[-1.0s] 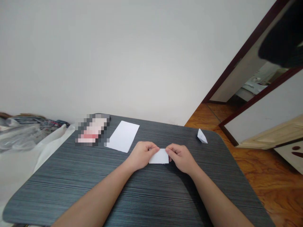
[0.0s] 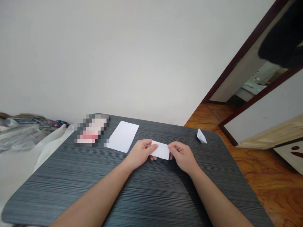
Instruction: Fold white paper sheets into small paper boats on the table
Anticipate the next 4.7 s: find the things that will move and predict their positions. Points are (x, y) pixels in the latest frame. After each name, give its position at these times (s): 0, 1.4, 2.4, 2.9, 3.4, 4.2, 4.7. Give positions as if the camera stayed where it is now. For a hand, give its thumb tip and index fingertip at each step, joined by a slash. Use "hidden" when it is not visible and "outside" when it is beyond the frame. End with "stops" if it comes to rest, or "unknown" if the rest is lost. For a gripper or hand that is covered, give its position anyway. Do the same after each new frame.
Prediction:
left hand: (157, 144)/(158, 149) (157, 144)/(157, 149) (159, 150)/(160, 155) stops

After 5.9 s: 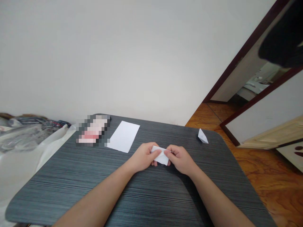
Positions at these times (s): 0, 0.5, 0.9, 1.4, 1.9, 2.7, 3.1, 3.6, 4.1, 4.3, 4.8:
folded white paper: (160, 155) (160, 154) (160, 152) (161, 151) (162, 153) (160, 150) (160, 150) (159, 151) (159, 150) (163, 149) (161, 152)
left hand: (161, 151)/(161, 155) (163, 153)/(162, 149) (161, 153)/(162, 148) (161, 152)/(161, 149) (162, 153)/(162, 149) (161, 150)/(161, 146) (160, 150)/(160, 145) (160, 149)/(159, 140) (161, 149)/(162, 141) (160, 147)/(164, 151) (162, 151)/(164, 156)
right hand: (165, 152)/(168, 159) (165, 152)/(167, 159) (167, 150)/(168, 157) (167, 150)/(168, 156) (165, 153)/(167, 158) (169, 148)/(169, 157) (169, 148)/(169, 156) (169, 149)/(165, 153) (169, 151)/(163, 150) (171, 148)/(169, 153) (169, 150)/(164, 148)

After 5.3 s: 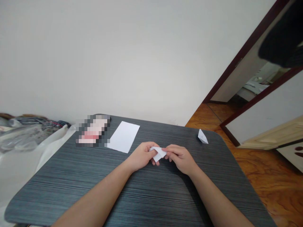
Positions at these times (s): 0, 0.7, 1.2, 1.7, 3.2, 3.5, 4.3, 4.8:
left hand: (160, 151)/(163, 153) (160, 149)/(162, 154) (161, 150)/(162, 154) (161, 150)/(162, 154) (160, 150)/(162, 153) (162, 151)/(163, 155) (160, 148)/(161, 154) (158, 146)/(158, 157)
right hand: (168, 153)/(161, 150) (171, 147)/(166, 153) (169, 148)/(169, 158) (168, 150)/(168, 157) (166, 152)/(167, 156) (166, 153)/(166, 157) (167, 153)/(166, 157) (168, 151)/(168, 156)

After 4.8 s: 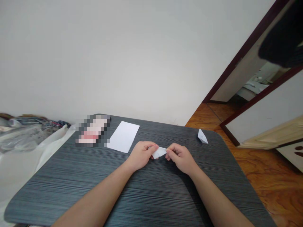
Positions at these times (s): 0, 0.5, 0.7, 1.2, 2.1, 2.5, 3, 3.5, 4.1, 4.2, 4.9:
folded white paper: (159, 153) (159, 157) (159, 156) (159, 154) (161, 154) (162, 154) (163, 159) (161, 155) (158, 155) stops
left hand: (158, 146)/(158, 157) (161, 151)/(163, 157) (160, 150)/(162, 156) (159, 149)/(161, 155) (162, 152)/(165, 151) (162, 152)/(162, 151) (164, 156)/(162, 160) (161, 154)/(161, 158) (161, 151)/(161, 156) stops
right hand: (168, 150)/(168, 156) (166, 153)/(166, 159) (167, 151)/(167, 158) (168, 150)/(170, 157) (168, 151)/(164, 150) (168, 150)/(169, 153) (166, 151)/(168, 155) (165, 152)/(166, 157) (166, 154)/(164, 154) (165, 158)/(163, 147) (166, 158)/(163, 156)

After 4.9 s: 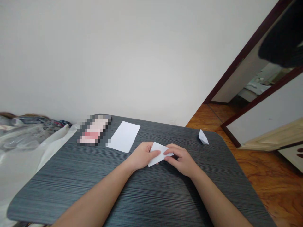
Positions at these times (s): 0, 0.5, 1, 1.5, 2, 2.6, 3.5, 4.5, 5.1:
left hand: (161, 152)/(162, 154) (162, 152)/(162, 154) (161, 153)/(162, 154) (161, 153)/(162, 154) (162, 153)/(163, 155) (161, 153)/(162, 155) (164, 159)/(165, 148) (162, 153)/(162, 153) (162, 153)/(161, 152)
right hand: (166, 158)/(164, 156) (165, 161)/(164, 155) (164, 162)/(164, 154) (164, 162)/(164, 154) (165, 161)/(164, 155) (167, 158)/(163, 154) (169, 150)/(169, 154) (167, 150)/(168, 147) (169, 149)/(170, 158)

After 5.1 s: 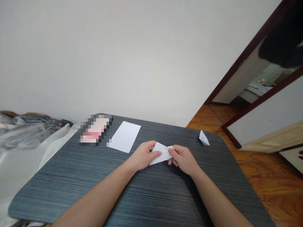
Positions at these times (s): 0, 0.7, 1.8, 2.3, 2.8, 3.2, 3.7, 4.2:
folded white paper: (161, 153) (161, 155) (164, 150) (164, 150) (165, 152) (163, 148) stops
left hand: (162, 153)/(162, 153) (163, 155)/(161, 157) (160, 148)/(160, 152) (159, 148)/(160, 151) (159, 148)/(160, 152) (158, 146)/(159, 151) (157, 144)/(157, 144) (156, 143)/(157, 141)
right hand: (169, 150)/(170, 159) (166, 155)/(168, 160) (170, 150)/(170, 157) (169, 151)/(170, 156) (169, 151)/(169, 157) (172, 147)/(171, 155) stops

